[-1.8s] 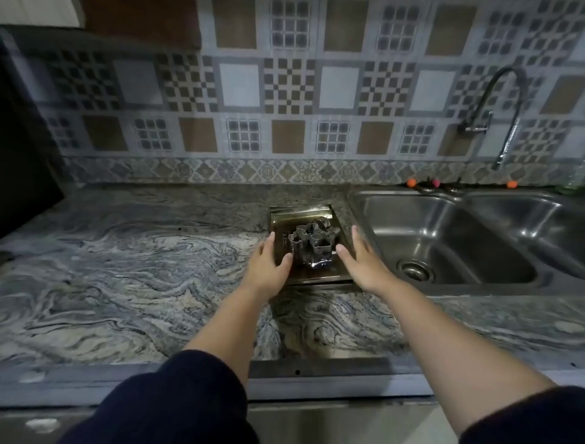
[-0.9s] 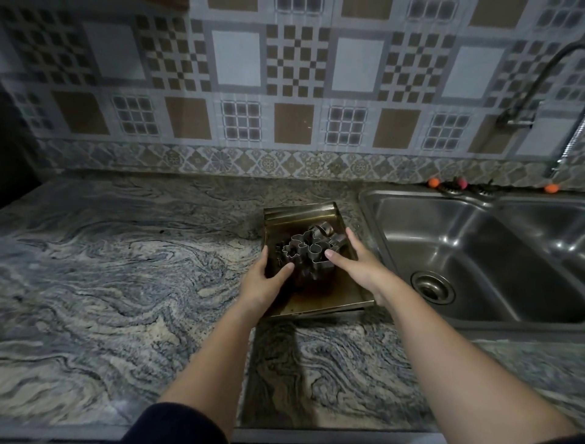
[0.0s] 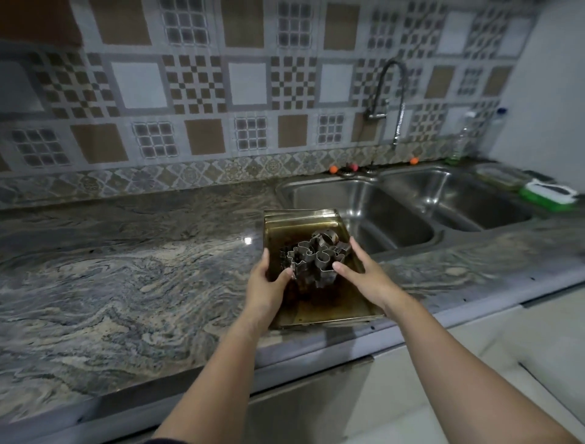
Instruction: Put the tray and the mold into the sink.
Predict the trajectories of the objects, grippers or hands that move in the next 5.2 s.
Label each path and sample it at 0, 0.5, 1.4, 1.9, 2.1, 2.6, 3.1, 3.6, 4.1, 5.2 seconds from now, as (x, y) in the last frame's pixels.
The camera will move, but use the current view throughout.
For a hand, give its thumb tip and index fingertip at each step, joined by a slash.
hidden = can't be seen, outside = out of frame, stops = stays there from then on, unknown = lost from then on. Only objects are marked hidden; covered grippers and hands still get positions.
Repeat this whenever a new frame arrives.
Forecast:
stained metal baking tray: (314, 270) (448, 246) (481, 189) (465, 202) (462, 209) (457, 219) stops
bunch of metal cookie molds: (317, 258) (445, 238) (473, 187) (453, 203) (448, 210) (444, 220) (443, 221) (448, 216) (479, 196) (501, 182)
left hand: (290, 266)/(263, 246) (416, 242)/(405, 228) (459, 187)/(439, 181) (448, 210)/(429, 205) (448, 218)/(425, 215) (447, 232)/(423, 227) (441, 235)/(426, 213) (442, 229)/(433, 223) (472, 214)/(459, 207) (431, 227)/(407, 220)
right hand: (333, 260)/(350, 233) (463, 241)/(474, 218) (487, 186)/(491, 176) (464, 201)/(460, 195) (459, 208)/(453, 201) (455, 224)/(450, 211) (453, 231)/(436, 208) (446, 226)/(432, 214) (467, 217)/(458, 202) (442, 213)/(436, 204)

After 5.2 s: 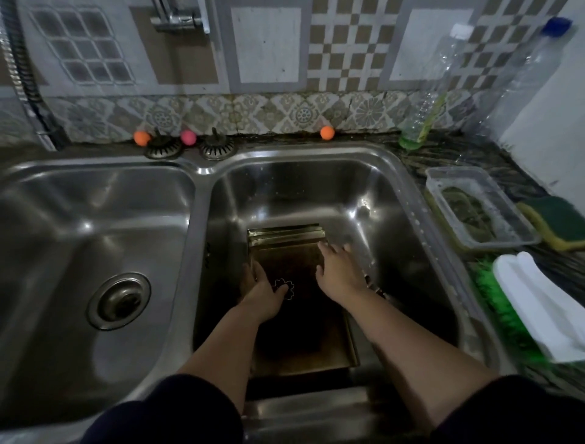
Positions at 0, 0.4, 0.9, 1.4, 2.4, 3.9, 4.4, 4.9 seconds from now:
flower-shaped metal cookie mold: (284, 289) (284, 289) (283, 290) (357, 268) hidden hidden hidden hidden
left hand: (284, 285)/(253, 258) (291, 291)/(266, 270) (270, 311)/(255, 270) (270, 311)/(264, 274) (270, 308)/(264, 273) (269, 296)/(260, 261) (262, 299)/(252, 267) (258, 281)/(247, 243)
right hand: (317, 263)/(322, 237) (316, 271)/(323, 243) (280, 298)/(284, 269) (354, 272)/(361, 249) (329, 275)/(333, 256) (341, 260)/(338, 244) (345, 247)/(348, 262) (339, 249)/(342, 252)

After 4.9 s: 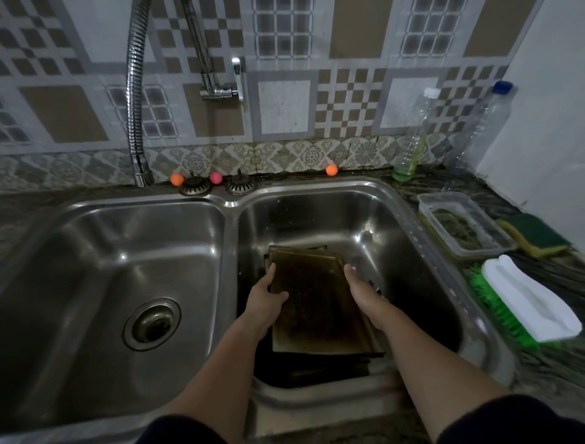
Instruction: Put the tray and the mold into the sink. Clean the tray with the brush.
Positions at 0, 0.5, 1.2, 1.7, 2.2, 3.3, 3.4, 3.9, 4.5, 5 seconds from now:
stained metal baking tray: (315, 300) (346, 252) (387, 233) (378, 226) (383, 236) (370, 223) (371, 217) (326, 212) (357, 198) (357, 192)
white scrub brush with green bristles: (526, 300) (526, 300) (518, 248) (455, 219) (364, 189) (389, 167) (387, 159) (371, 260) (382, 127) (393, 140)
left hand: (285, 293)/(272, 262) (314, 245)/(298, 205) (354, 230)/(331, 187) (342, 227)/(322, 186) (345, 214)/(333, 186) (327, 213)/(325, 170) (328, 209)/(324, 167) (289, 212)/(284, 172) (337, 226)/(349, 176) (353, 218)/(337, 178)
right hand: (352, 263)/(354, 268) (421, 235)/(422, 228) (494, 242)/(504, 194) (442, 214)/(451, 186) (350, 192)/(362, 157) (373, 172)/(389, 136) (374, 169)/(385, 134) (361, 263)/(361, 225) (344, 120)/(376, 103) (368, 129)/(398, 94)

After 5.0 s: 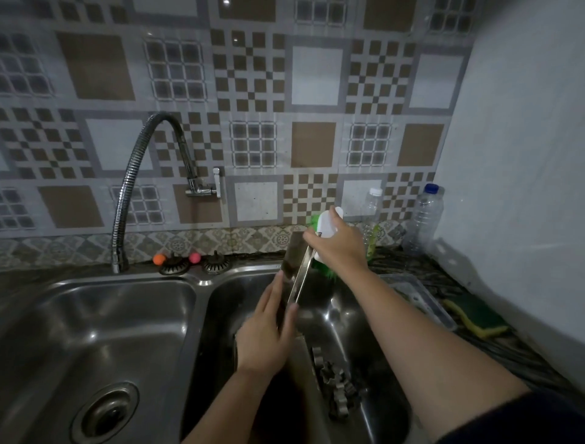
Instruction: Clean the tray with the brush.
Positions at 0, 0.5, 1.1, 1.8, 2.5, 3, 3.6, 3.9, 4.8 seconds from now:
stained metal baking tray: (295, 279) (299, 306) (291, 314) (279, 291) (290, 291) (244, 300) (130, 361) (134, 381) (119, 400)
white scrub brush with green bristles: (326, 236) (348, 255) (311, 282) (300, 323) (328, 267) (294, 263) (189, 312) (177, 325) (176, 336)
left hand: (295, 301)/(282, 267) (278, 289)/(259, 279) (274, 298)/(247, 266) (260, 279)/(236, 251) (282, 292)/(261, 252) (237, 289)/(227, 262) (94, 350)/(87, 327) (102, 385)/(72, 355) (109, 379)/(95, 353)
right hand: (307, 227)/(333, 201) (340, 243)/(350, 220) (296, 284)/(314, 247) (288, 334)/(305, 283) (308, 253)/(335, 224) (272, 236)/(299, 217) (158, 296)/(203, 270) (165, 333)/(186, 286) (165, 340)/(185, 296)

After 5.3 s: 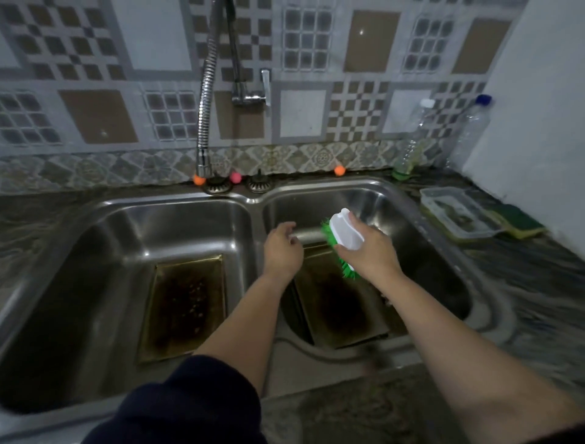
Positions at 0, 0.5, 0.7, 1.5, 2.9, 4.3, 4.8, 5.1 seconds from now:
stained metal baking tray: (336, 298) (336, 298) (334, 298) (346, 279) (368, 248) (341, 226) (364, 219) (364, 225)
white scrub brush with green bristles: (343, 238) (393, 227) (397, 223) (388, 234) (348, 199) (381, 248) (388, 171) (387, 183)
left hand: (293, 239)/(293, 224) (328, 298)/(321, 301) (326, 301)/(306, 297) (334, 286)/(313, 262) (343, 239)/(328, 214) (319, 230)/(312, 197) (354, 249)/(374, 202) (355, 256)/(375, 216)
right hand: (337, 243)/(348, 208) (390, 232)/(392, 198) (394, 228)/(396, 194) (384, 238)/(385, 207) (343, 203)/(350, 171) (377, 259)/(376, 225) (374, 159)/(395, 148) (371, 181)/(394, 164)

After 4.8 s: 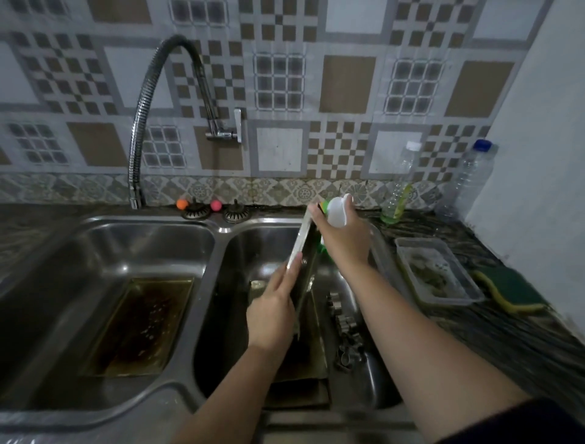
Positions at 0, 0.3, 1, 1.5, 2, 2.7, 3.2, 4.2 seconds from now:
stained metal baking tray: (304, 265) (307, 270) (309, 288) (308, 294) (298, 248) (313, 259) (291, 255) (209, 241)
white scrub brush with green bristles: (334, 217) (338, 228) (349, 222) (374, 232) (290, 275) (330, 207) (345, 243) (264, 205)
left hand: (284, 296)/(298, 250) (285, 305)/(301, 265) (277, 278)/(269, 252) (267, 282)/(257, 250) (270, 253)/(256, 223) (295, 250)/(280, 217) (269, 250)/(254, 216) (190, 247)/(189, 225)
right hand: (312, 204)/(350, 193) (316, 225)/(352, 209) (342, 234)/(354, 206) (363, 230)/(376, 219) (277, 297)/(296, 246) (319, 215)/(342, 177) (335, 245)/(345, 214) (242, 183)/(272, 161)

